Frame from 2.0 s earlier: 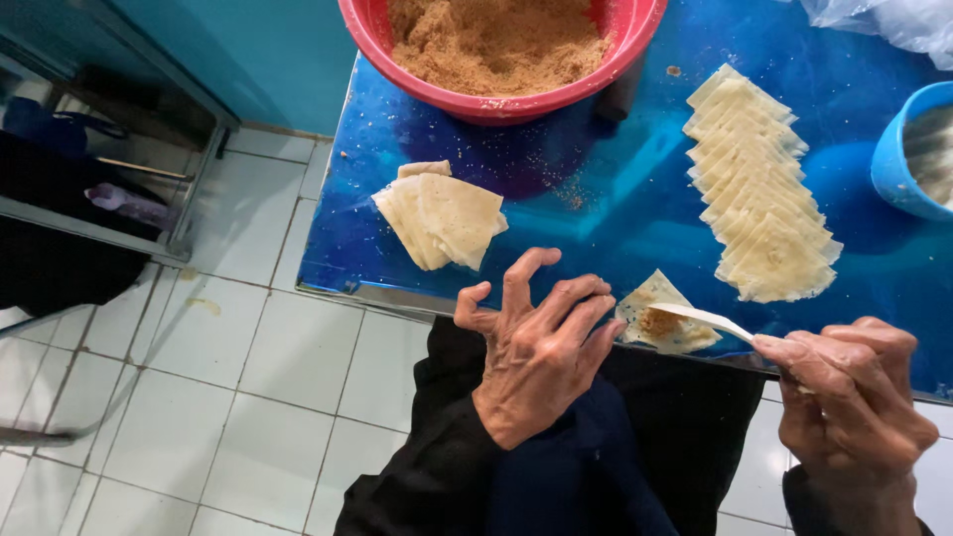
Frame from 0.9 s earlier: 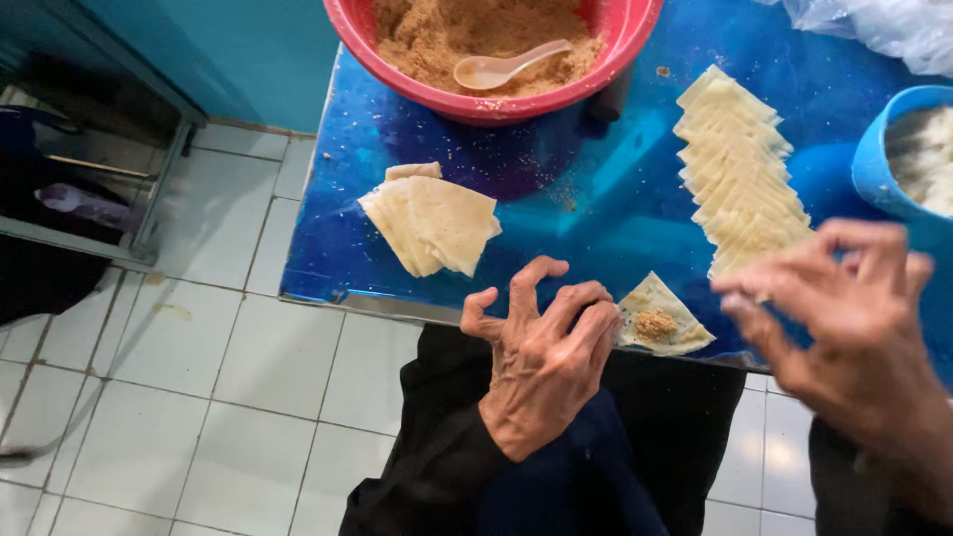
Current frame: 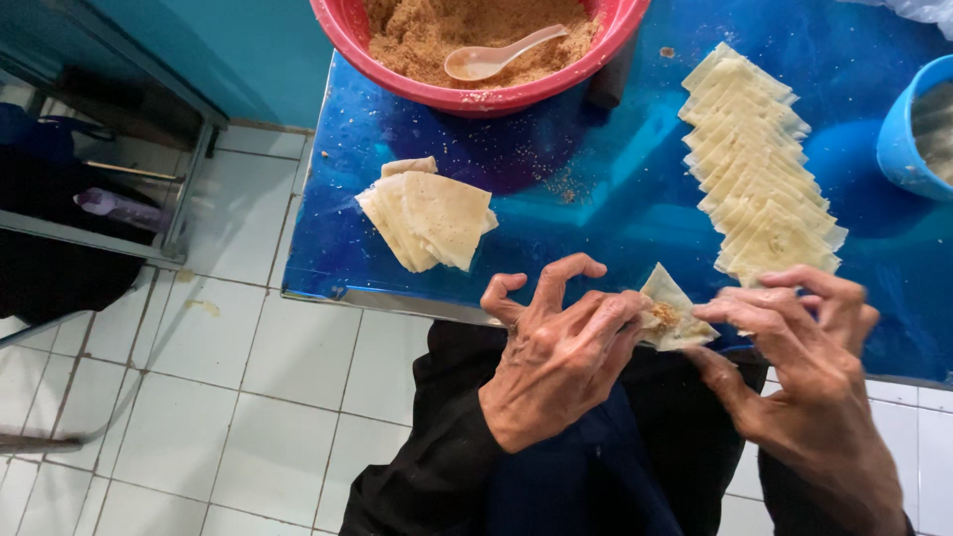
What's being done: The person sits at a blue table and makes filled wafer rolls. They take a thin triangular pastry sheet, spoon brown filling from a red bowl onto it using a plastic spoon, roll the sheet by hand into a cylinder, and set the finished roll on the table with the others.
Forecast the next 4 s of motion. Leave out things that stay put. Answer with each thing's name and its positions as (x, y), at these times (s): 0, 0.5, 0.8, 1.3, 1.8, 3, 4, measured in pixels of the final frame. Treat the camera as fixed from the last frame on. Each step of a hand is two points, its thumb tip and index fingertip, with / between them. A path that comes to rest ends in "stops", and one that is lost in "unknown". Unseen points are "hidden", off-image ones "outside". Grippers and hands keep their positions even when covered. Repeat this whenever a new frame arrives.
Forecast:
thin triangular pastry sheet: (670, 314) (671, 312) (672, 309) (668, 305) (662, 293) (671, 283) (676, 277)
left hand: (633, 326)/(641, 307) (643, 336)/(641, 323) (638, 334)/(639, 319) (631, 333)/(631, 326) (631, 318)/(641, 304) (638, 302)/(658, 287) (643, 304)/(663, 284)
right hand: (694, 359)/(708, 314) (715, 347)/(725, 316) (695, 339)/(721, 300) (702, 327)/(719, 314) (679, 343)/(682, 317) (682, 316)/(679, 275) (694, 317)/(694, 296)

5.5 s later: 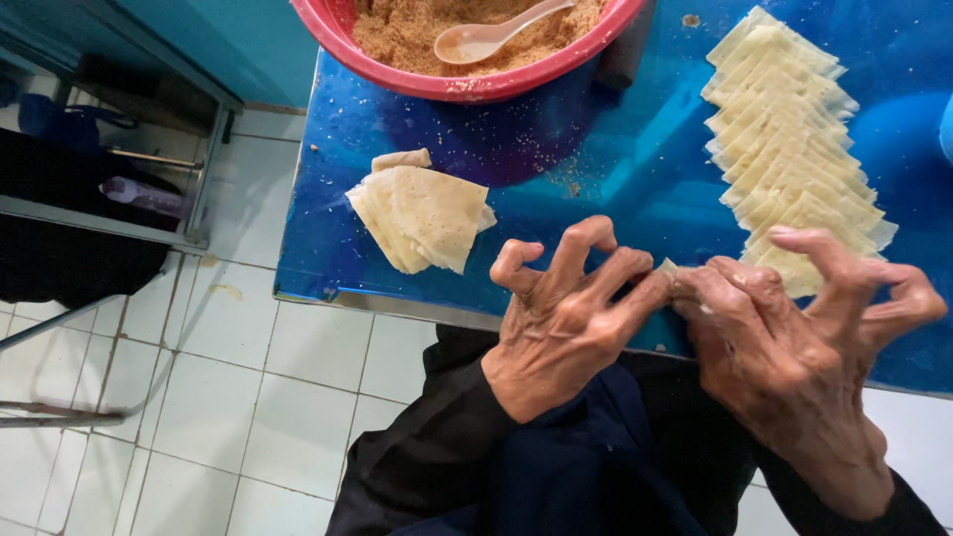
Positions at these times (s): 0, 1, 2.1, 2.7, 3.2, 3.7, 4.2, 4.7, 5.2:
thin triangular pastry sheet: (669, 277) (669, 235) (683, 260) (691, 266) (653, 313) (703, 271) (718, 273) (630, 196) (546, 181)
small filled pastry roll: (401, 159) (401, 159) (401, 159) (388, 112) (591, 289) (690, 264) (704, 262) (612, 184) (528, 162)
left hand: (635, 298)/(659, 282) (604, 283)/(627, 229) (360, 154)/(335, 80) (389, 114)/(370, 105) (605, 303)/(603, 251) (645, 295)/(641, 190) (576, 227)/(522, 117) (522, 243)/(513, 167) (481, 259)/(466, 203)
right hand: (705, 302)/(704, 278) (676, 259)/(669, 224) (669, 280)/(675, 262) (669, 284)/(681, 264) (623, 331)/(616, 278) (705, 280)/(728, 246) (718, 271)/(754, 243) (625, 210)/(628, 166) (536, 197)/(537, 144)

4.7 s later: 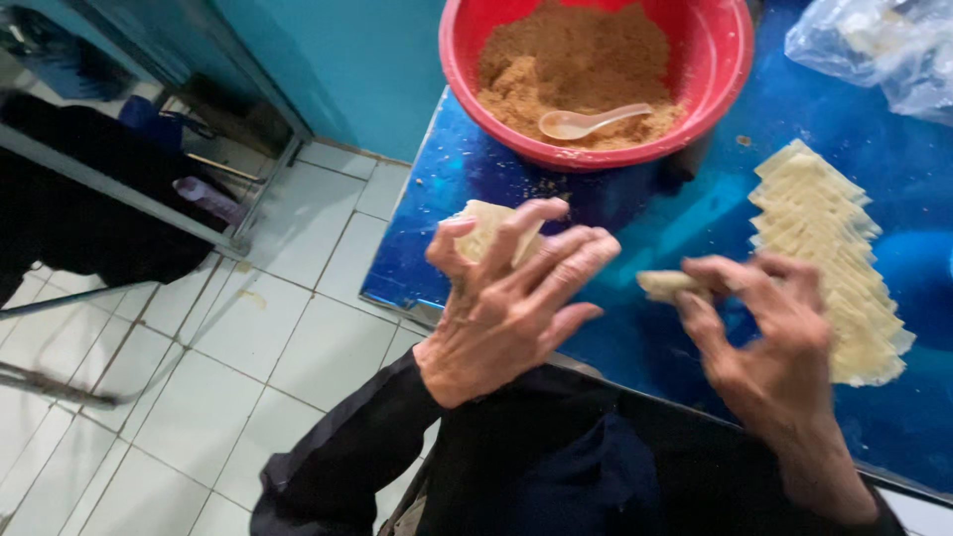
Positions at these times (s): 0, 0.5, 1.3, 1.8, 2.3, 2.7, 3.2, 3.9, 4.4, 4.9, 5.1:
white plastic spoon: (591, 122) (591, 122) (591, 122) (591, 122) (591, 122) (591, 122) (591, 122) (553, 108) (569, 67) (558, 67) (586, 71)
thin triangular pastry sheet: (672, 292) (593, 265) (563, 271) stops
small filled pastry roll: (666, 278) (586, 245) (566, 241) stops
thin triangular pastry sheet: hidden hidden (793, 357) (814, 330) (882, 277) (659, 310) (632, 313) (606, 285) (608, 283) (604, 283) (600, 286)
left hand: (596, 314)/(610, 248) (551, 322)/(556, 271) (723, 400)/(758, 354) (730, 402)/(747, 353) (683, 355)/(709, 307) (576, 264)/(580, 254) (596, 325)/(596, 307) (573, 313)/(571, 291) (578, 312)/(571, 286) (576, 310)/(571, 286) (567, 308)/(563, 288)
right hand: (688, 303)/(697, 265) (604, 277)/(612, 232) (812, 394)/(822, 371) (860, 326)/(875, 326) (882, 270)/(883, 271) (698, 328)/(695, 328) (670, 290)/(671, 270) (565, 125)/(577, 106) (576, 71)/(591, 70) (573, 46)/(572, 54) (600, 51)/(607, 54)

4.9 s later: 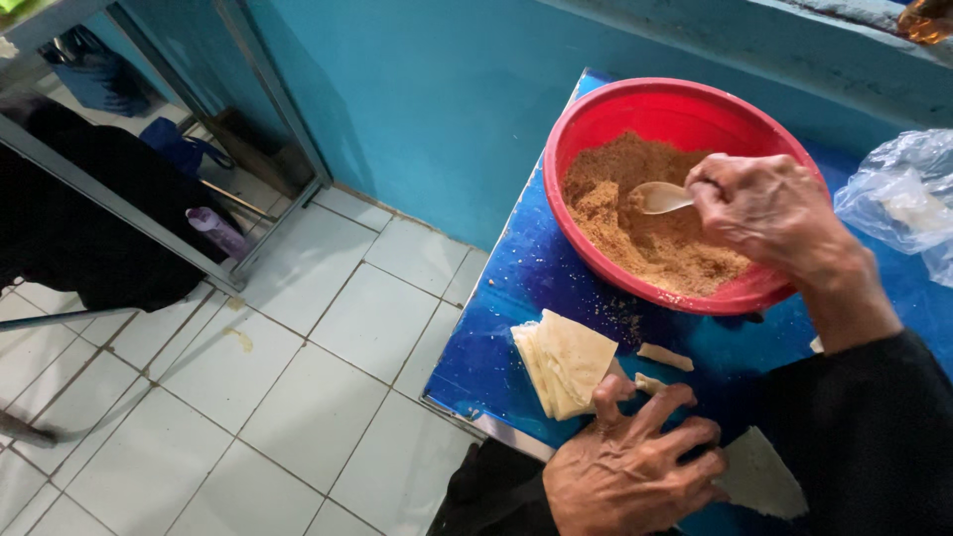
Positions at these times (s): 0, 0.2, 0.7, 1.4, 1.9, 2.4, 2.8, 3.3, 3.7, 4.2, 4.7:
white plastic spoon: (677, 198) (717, 211) (853, 460) outside outside (730, 324) (720, 355) stops
thin triangular pastry sheet: (758, 476) (762, 486) outside outside outside outside outside outside outside outside outside
left hand: (713, 501)/(708, 469) (708, 501)/(705, 476) outside/(725, 528) outside outside outside outside outside outside outside outside
right hand: (706, 184)/(695, 188) (748, 198)/(745, 199) (913, 462)/(894, 442) outside outside (817, 380)/(816, 360) outside outside outside outside outside

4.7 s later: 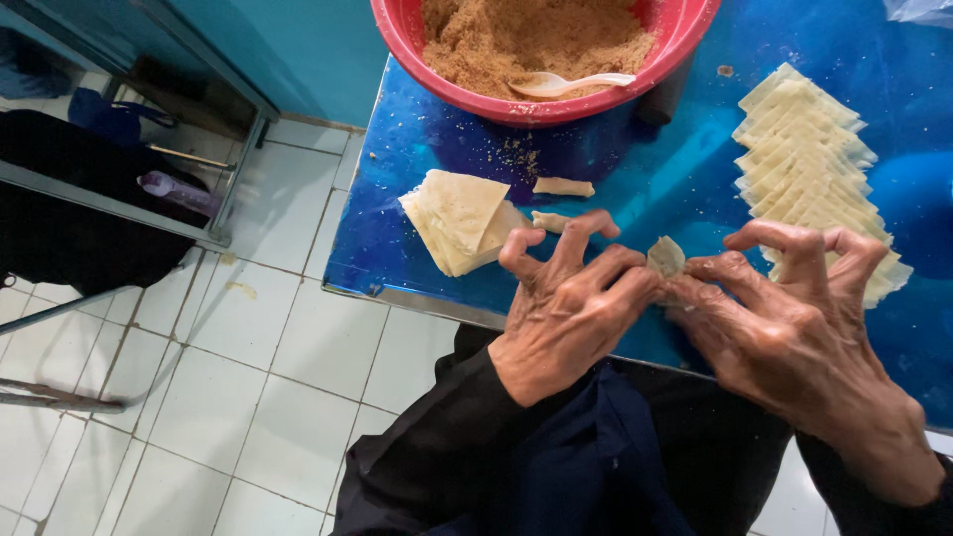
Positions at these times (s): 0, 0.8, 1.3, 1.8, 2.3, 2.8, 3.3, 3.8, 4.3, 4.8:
thin triangular pastry sheet: (666, 262) (673, 267) (664, 255) (668, 248) (672, 245) (660, 214) (549, 185) stops
thin triangular pastry sheet: hidden hidden hidden hidden hidden hidden hidden (793, 266) (826, 257) (834, 271)
left hand: (652, 296)/(647, 286) (643, 286)/(646, 281) (644, 282)/(653, 272) (644, 265)/(661, 246) (641, 265)/(655, 236) (532, 285)/(513, 238) (499, 310)/(478, 262) (697, 326)/(729, 284) (752, 305)/(803, 248) (755, 307)/(798, 253)
right hand: (680, 318)/(674, 286) (701, 297)/(683, 268) (674, 285)/(684, 257) (682, 268)/(684, 254) (705, 257)/(688, 237) (671, 222)/(678, 204) (744, 239)/(734, 198) (810, 303)/(825, 279) (856, 264)/(858, 250) (817, 299)/(841, 269)

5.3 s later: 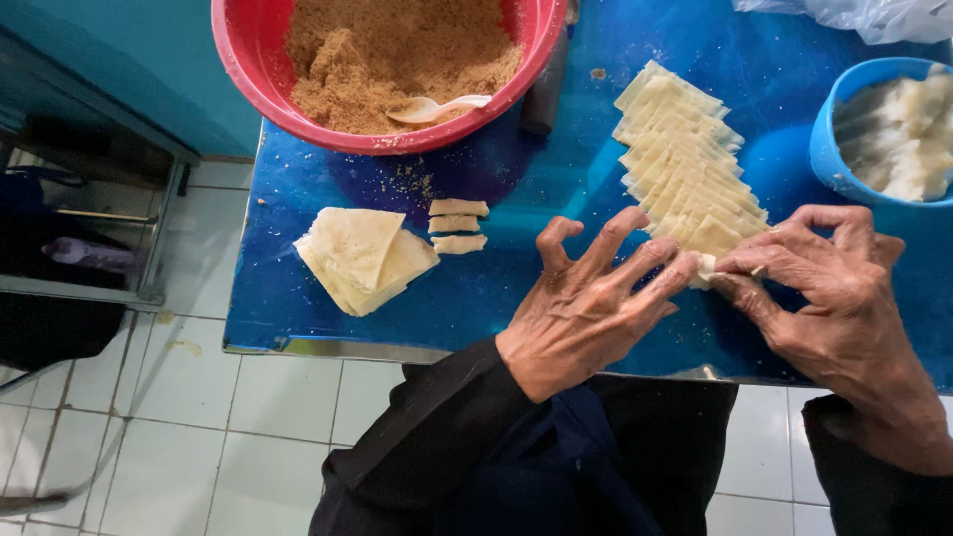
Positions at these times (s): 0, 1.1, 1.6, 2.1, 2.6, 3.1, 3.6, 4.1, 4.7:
white plastic spoon: (441, 109) (441, 109) (441, 109) (421, 43) (396, 2) (443, 39) (420, 28) (460, 46) (638, 230)
thin triangular pastry sheet: (704, 270) (564, 270) (542, 278) (525, 253) (519, 254) (537, 270) (530, 271) (532, 277) (532, 299)
left hand: (664, 306)/(684, 262) (533, 316)/(539, 282) (513, 332)/(503, 310) (510, 306)/(497, 279) (507, 307)/(488, 283) (512, 320)/(499, 289) (510, 321)/(492, 294) (513, 324)/(499, 296) (513, 342)/(498, 298)
right hand: (722, 288)/(729, 261) (562, 307)/(566, 292) (577, 142)/(585, 120) (464, 33)/(489, 24) outside outside/(500, 13) outside (528, 8)/(527, 2) (725, 206)/(712, 221)

